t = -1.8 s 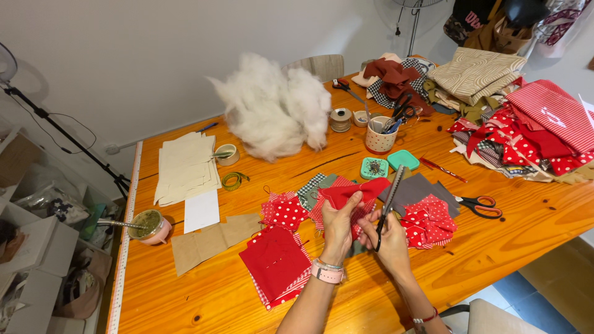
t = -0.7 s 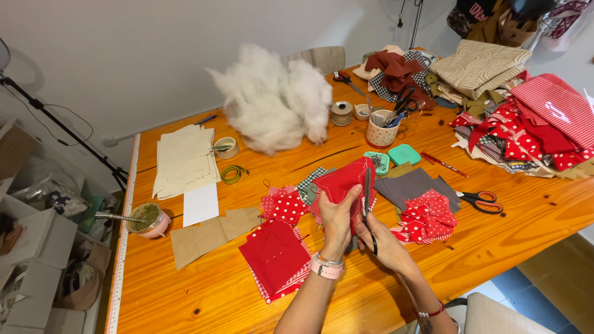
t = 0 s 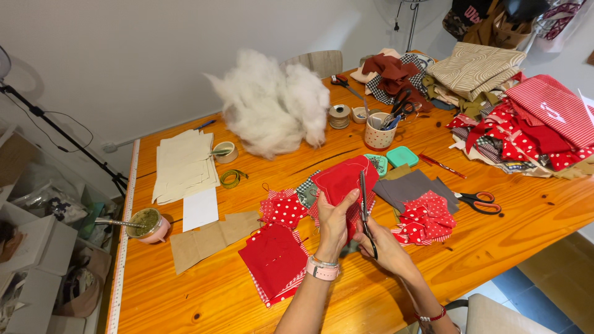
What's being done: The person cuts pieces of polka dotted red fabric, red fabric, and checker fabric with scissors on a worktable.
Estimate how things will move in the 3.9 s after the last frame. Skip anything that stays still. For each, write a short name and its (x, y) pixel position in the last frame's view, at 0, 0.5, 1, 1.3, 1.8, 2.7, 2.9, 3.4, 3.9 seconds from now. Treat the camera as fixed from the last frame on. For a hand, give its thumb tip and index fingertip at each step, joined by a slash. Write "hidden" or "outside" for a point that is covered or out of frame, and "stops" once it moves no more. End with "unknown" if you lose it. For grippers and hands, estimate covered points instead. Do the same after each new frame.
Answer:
black-handled scissors: (365, 213) (367, 211) (370, 203) (368, 203) (367, 203) (368, 199) (367, 200) (378, 202) (412, 184)
red fabric with stitched star: (345, 185) (349, 188) (347, 180) (347, 181) (346, 180) (346, 183) (346, 182) (345, 185) (353, 197)
left hand: (357, 190)/(342, 181) (342, 182)/(338, 188) (345, 182)/(341, 178) (345, 181)/(340, 175) (343, 181)/(338, 175) (337, 183)/(336, 171) (336, 183)/(335, 173) (339, 183)/(340, 176) (354, 193)/(360, 188)
right hand: (352, 232)/(361, 235) (356, 230)/(361, 234) (361, 217)/(359, 224) (358, 218)/(358, 226) (353, 220)/(357, 226) (357, 216)/(355, 226) (352, 215)/(353, 225) (360, 221)/(363, 227) (367, 185)/(387, 185)

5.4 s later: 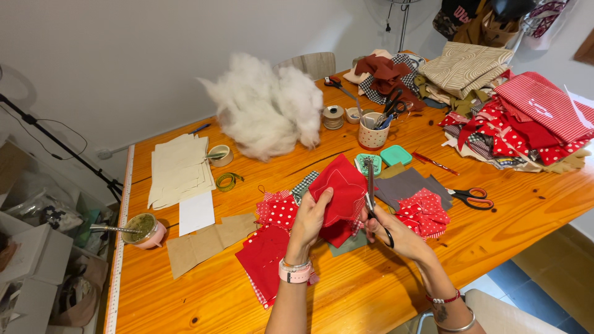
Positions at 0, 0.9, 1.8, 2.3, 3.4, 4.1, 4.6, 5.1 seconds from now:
black-handled scissors: (372, 202) (374, 221) (369, 215) (360, 215) (403, 182) (381, 231) stops
red fabric with stitched star: (341, 189) (335, 197) (341, 202) (340, 201) (348, 195) (346, 203) (339, 202) (341, 205)
left hand: (333, 188)/(339, 189) (327, 191)/(328, 178) (355, 206)/(338, 178) (349, 203)/(333, 177) (353, 197)/(349, 186) (350, 205)/(348, 203) (351, 203)/(342, 204) (345, 212)/(337, 213)
right hand: (367, 219)/(360, 223) (371, 249)/(376, 238) (366, 235)/(360, 233) (352, 234)/(353, 237) (364, 192)/(381, 195) (378, 246)/(372, 247) (374, 251)/(377, 244) (380, 259)/(387, 245)

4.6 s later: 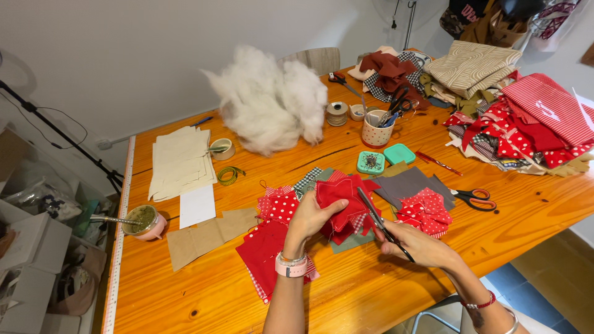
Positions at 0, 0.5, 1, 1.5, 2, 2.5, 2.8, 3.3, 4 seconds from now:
black-handled scissors: (381, 224) (382, 226) (378, 225) (375, 221) (371, 219) (371, 219) (370, 219) (364, 215) (370, 217)
left hand: (354, 201)/(345, 202) (348, 210)/(339, 210) (349, 198)/(340, 205) (359, 201)/(349, 206) (356, 200)/(347, 205) (354, 200)/(345, 205) (352, 199)/(345, 206) (354, 188)/(350, 198) (354, 194)/(353, 197)
right hand: (376, 249)/(379, 242) (381, 257)/(389, 243) (373, 257)/(380, 245) (372, 240)/(369, 235) (368, 241)/(371, 235) (367, 240)/(367, 235) (366, 242)/(368, 236) (356, 235)/(356, 236) (360, 234)/(369, 243)

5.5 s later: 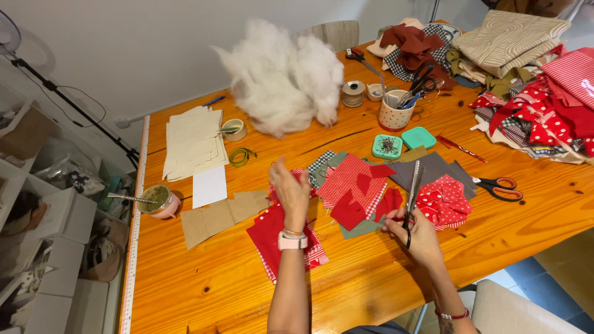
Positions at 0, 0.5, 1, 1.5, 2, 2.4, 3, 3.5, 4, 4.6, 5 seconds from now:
black-handled scissors: (410, 204) (443, 203) (420, 214) (423, 205) (385, 154) (434, 166) (390, 186) (399, 141) (406, 139) (399, 151) (430, 148)
red fabric square with tiny polka dots: (349, 185) (349, 185) (349, 185) (360, 184) (359, 181) (357, 183) (357, 185) (347, 164) (356, 169) (367, 205) (363, 164)
large red fabric offcut: (348, 212) (403, 210) stops
small red fabric scrap: (381, 171) (381, 171) (387, 169) (387, 173) (383, 174) (422, 191) hidden hidden hidden hidden hidden
left hand: (304, 172)/(282, 156) (403, 206)/(396, 186) (393, 187)/(388, 165) (367, 184)/(360, 171) (346, 179)/(339, 175) (337, 175)/(332, 175) (342, 163)/(342, 164) (324, 163)/(336, 157) (355, 175)/(350, 164) (347, 214)/(340, 214) (304, 159)/(316, 170)
right hand: (382, 223)/(393, 216) (412, 216)/(424, 212) (396, 231)/(405, 225) (400, 220)/(412, 217) (387, 172)/(388, 170) (426, 193)/(435, 190) (375, 207)/(385, 205) (368, 166)/(386, 159) (385, 166)/(397, 159) (377, 178)/(391, 164) (390, 162)/(413, 156)

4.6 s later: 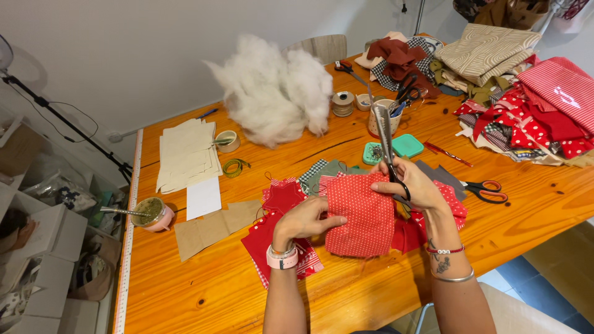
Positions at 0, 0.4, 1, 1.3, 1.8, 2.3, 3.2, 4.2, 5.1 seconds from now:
black-handled scissors: (389, 160) (419, 156) (419, 169) (375, 244) (368, 223) (367, 225) (364, 219) (364, 213) (366, 199)
red fabric square with tiny polka dots: (359, 214) (354, 174) (356, 173) (342, 167) (345, 170) (348, 175) (350, 177) (350, 176) (350, 171)
left hand: (341, 224)/(334, 224) (296, 170)/(309, 180) (362, 178)/(350, 173) (341, 173)/(338, 167) (345, 174)/(341, 173) (346, 176)/(339, 180) (349, 175)/(343, 170) (350, 176)/(344, 172) (352, 170)/(345, 176)
right hand: (369, 187)/(382, 173) (381, 171)/(403, 165) (386, 176)/(398, 177) (372, 254)/(360, 251) (366, 239)/(367, 241) (359, 243)/(366, 245) (358, 236)/(363, 239) (358, 236)/(357, 232) (352, 220)/(350, 228)

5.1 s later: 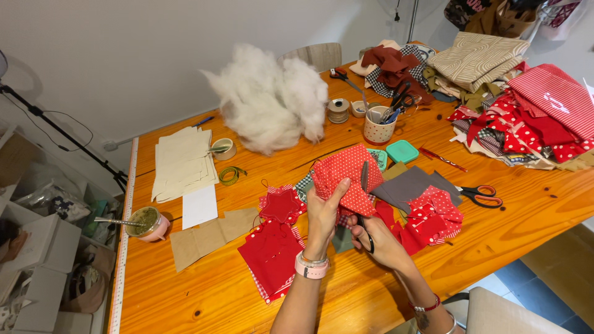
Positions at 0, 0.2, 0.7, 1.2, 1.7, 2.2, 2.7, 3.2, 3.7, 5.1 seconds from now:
black-handled scissors: (364, 206) (366, 207) (369, 192) (375, 189) (369, 200) (376, 216) (374, 214) (374, 212) (372, 214) (365, 214)
red fabric square with tiny polka dots: (347, 178) (351, 179) (350, 179) (352, 182) (346, 185) (350, 194) (343, 195) (344, 197) (341, 198) (340, 200)
left hand: (350, 177)/(342, 183) (353, 176)/(345, 186) (353, 177)/(347, 187) (360, 180)/(351, 190) (345, 173)/(339, 178) (356, 189)/(345, 184) (349, 197)/(329, 173) (350, 199)/(328, 171) (351, 196)/(335, 172) (344, 193)/(324, 164)
right hand: (351, 227)/(348, 235) (353, 229)/(350, 239) (352, 219)/(347, 234) (369, 218)/(354, 199) (355, 232)/(349, 215) (381, 239)/(370, 232) (377, 245)/(381, 233) (376, 236)/(379, 229) (374, 243)/(377, 233) (362, 240)/(369, 235)

